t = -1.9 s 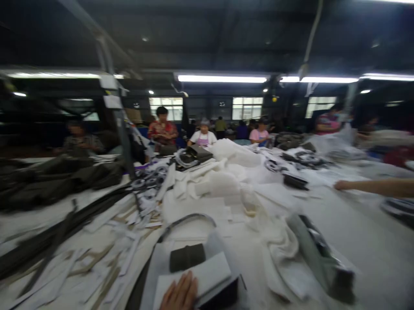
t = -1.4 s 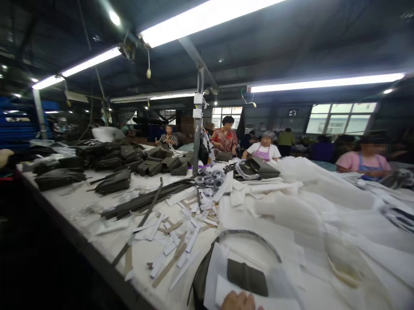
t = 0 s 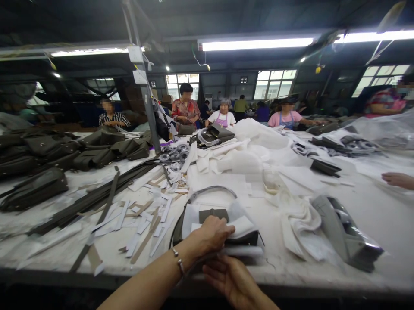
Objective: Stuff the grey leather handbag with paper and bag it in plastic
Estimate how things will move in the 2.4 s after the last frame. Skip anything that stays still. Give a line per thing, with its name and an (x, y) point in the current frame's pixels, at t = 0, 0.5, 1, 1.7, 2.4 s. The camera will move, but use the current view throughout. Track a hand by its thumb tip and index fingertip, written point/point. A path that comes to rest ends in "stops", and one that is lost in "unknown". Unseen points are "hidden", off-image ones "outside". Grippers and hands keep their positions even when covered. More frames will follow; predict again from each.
left hand: (224, 238)/(229, 233) (223, 244)/(226, 235) (222, 242)/(229, 232) (208, 249)/(222, 239) (231, 248)/(231, 232)
right hand: (217, 250)/(215, 256) (221, 242)/(220, 249) (239, 258)/(234, 250) (249, 239)/(233, 236) (245, 245)/(232, 233)

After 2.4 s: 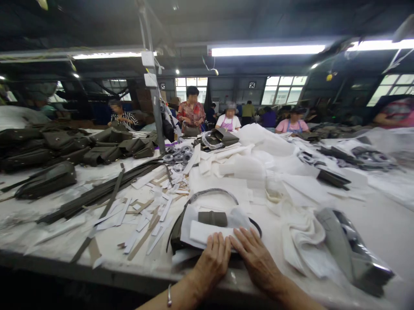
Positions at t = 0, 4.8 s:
grey leather handbag with white foam padding: (212, 231) (199, 224)
left hand: (227, 255)/(229, 239) (200, 239)/(211, 225)
right hand: (243, 253)/(230, 239) (338, 212)/(345, 216)

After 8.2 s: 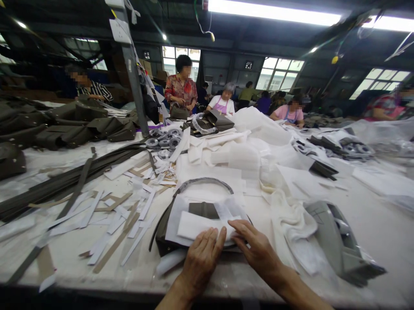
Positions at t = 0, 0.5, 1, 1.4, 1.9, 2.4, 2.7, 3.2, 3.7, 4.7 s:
strip of clear tape: (224, 214) (219, 212) (219, 212) (221, 221) (221, 228) (220, 235) (218, 225) (205, 302) (211, 304) outside
left hand: (216, 248)/(224, 232) (207, 239)/(218, 229) (210, 245)/(219, 232) (208, 245)/(217, 232) (208, 246)/(216, 236) (208, 246)/(214, 236) (209, 250)/(218, 236) (207, 252)/(217, 238) (207, 251)/(217, 238) (211, 248)/(218, 241)
right hand: (237, 236)/(228, 224) outside/(243, 280) unknown

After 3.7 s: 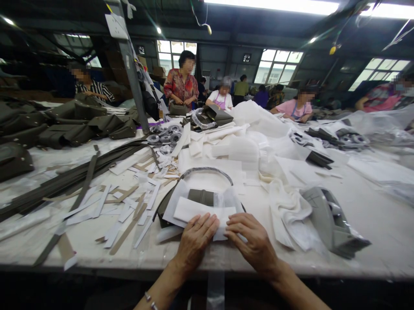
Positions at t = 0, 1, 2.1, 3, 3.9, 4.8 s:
strip of clear tape: (217, 271) (220, 281) (219, 210) (220, 209) (220, 205) hidden
left hand: (211, 233)/(219, 222) (214, 230)/(221, 225) (217, 224)/(220, 221) (215, 222)/(219, 223) (218, 226)/(222, 224) (222, 233)/(225, 223)
right hand: (230, 237)/(227, 239) (225, 269)/(215, 268) (220, 210)/(220, 213) (221, 207)/(221, 209) (267, 192)/(266, 194) (355, 220)/(353, 227)

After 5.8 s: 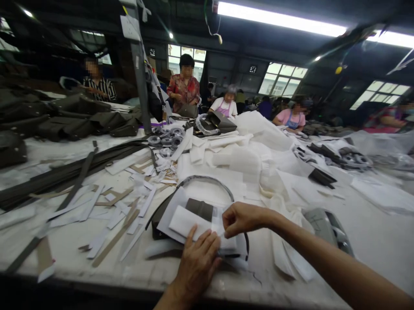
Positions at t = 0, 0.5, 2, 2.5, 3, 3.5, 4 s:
grey leather handbag with white foam padding: (197, 226) (199, 226) (214, 238) (214, 239) (214, 238) (214, 238) (212, 241)
strip of clear tape: (220, 224) (221, 212) hidden hidden hidden hidden hidden
left hand: (220, 254)/(223, 240) (220, 255)/(220, 239) (202, 223)/(201, 218) (203, 229)/(203, 215) (199, 309)/(201, 245) (194, 262)/(200, 252) (194, 274)/(199, 255)
right hand: (226, 237)/(228, 235) (221, 208)/(218, 197) (201, 231)/(197, 218) (201, 229)/(198, 215) (201, 229)/(198, 214) (201, 230)/(198, 214) (208, 268)/(197, 253)

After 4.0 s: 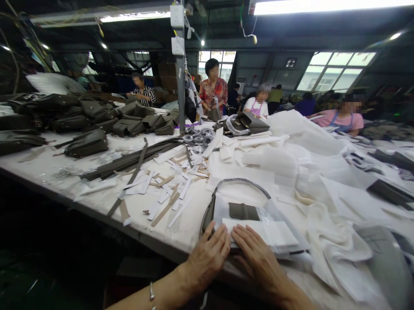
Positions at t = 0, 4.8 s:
left hand: (228, 250)/(232, 237) (217, 233)/(225, 224)
right hand: (240, 250)/(231, 235) (218, 186)/(218, 192)

